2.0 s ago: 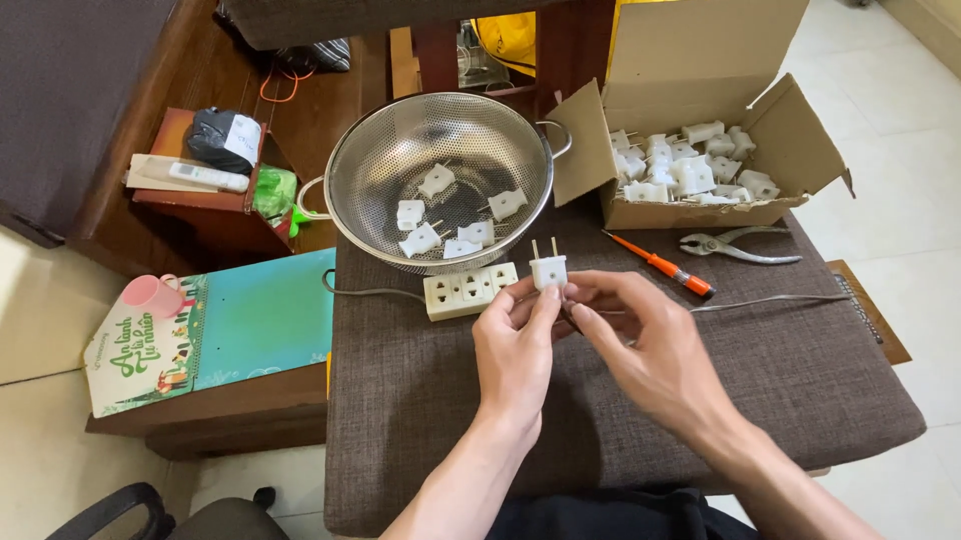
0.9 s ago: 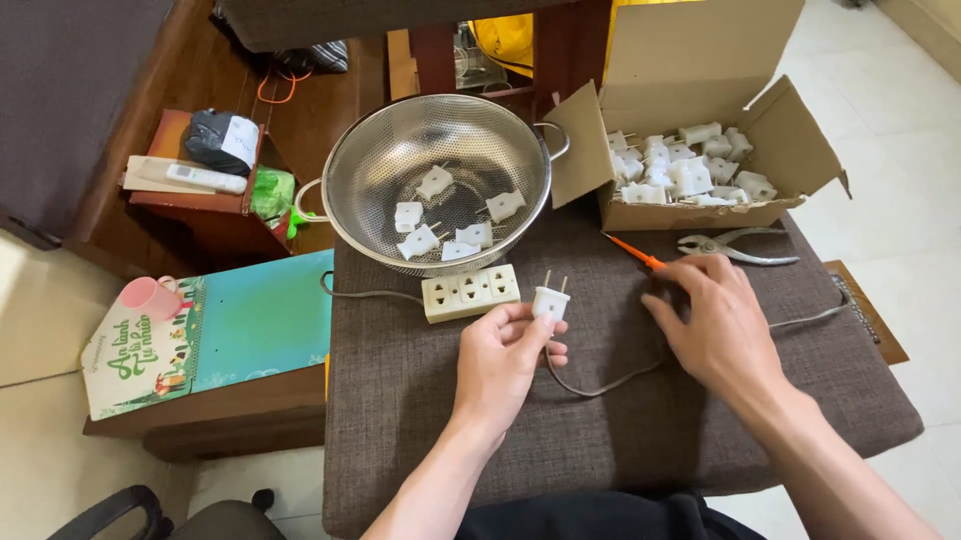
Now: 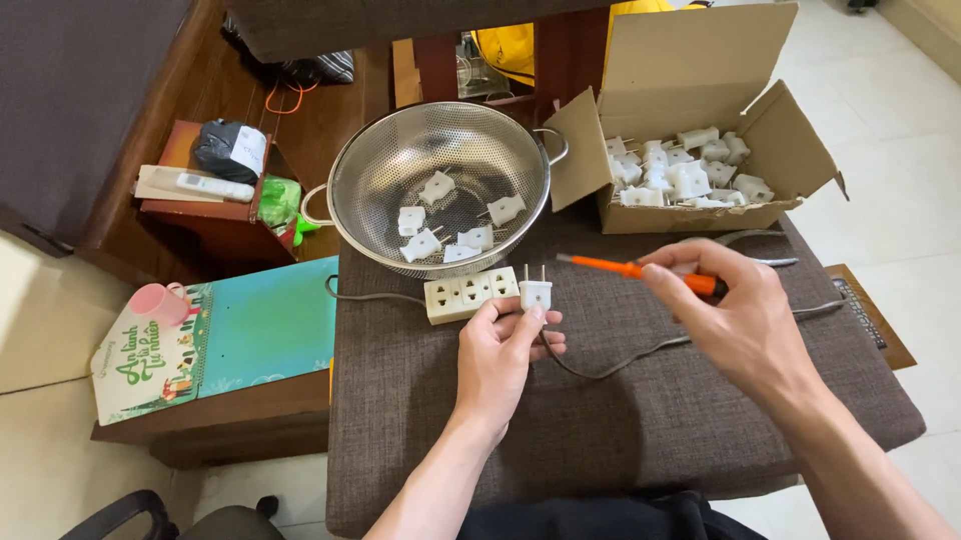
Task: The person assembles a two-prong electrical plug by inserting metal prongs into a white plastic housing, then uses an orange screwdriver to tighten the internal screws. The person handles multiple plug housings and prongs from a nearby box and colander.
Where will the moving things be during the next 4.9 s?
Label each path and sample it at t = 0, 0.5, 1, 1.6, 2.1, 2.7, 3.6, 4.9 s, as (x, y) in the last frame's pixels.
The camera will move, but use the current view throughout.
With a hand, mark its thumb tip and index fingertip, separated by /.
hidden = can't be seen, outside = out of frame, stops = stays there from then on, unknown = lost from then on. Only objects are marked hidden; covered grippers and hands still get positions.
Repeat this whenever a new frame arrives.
orange screwdriver: (637, 270) (612, 294) (607, 298) (606, 299) (618, 305) (624, 311) (620, 315) (617, 318)
left hand: (539, 306)/(539, 304) (540, 308)/(540, 304) (539, 307)/(542, 305) (543, 308)/(542, 307) (548, 310)/(535, 306) (557, 322)/(540, 304) stops
right hand: (649, 270)/(642, 279) (624, 286)/(625, 294) (603, 302)/(603, 300) (612, 287)/(627, 309) (627, 300)/(633, 305) (639, 307)/(633, 306) (638, 313)/(629, 314) (626, 320)/(624, 314)

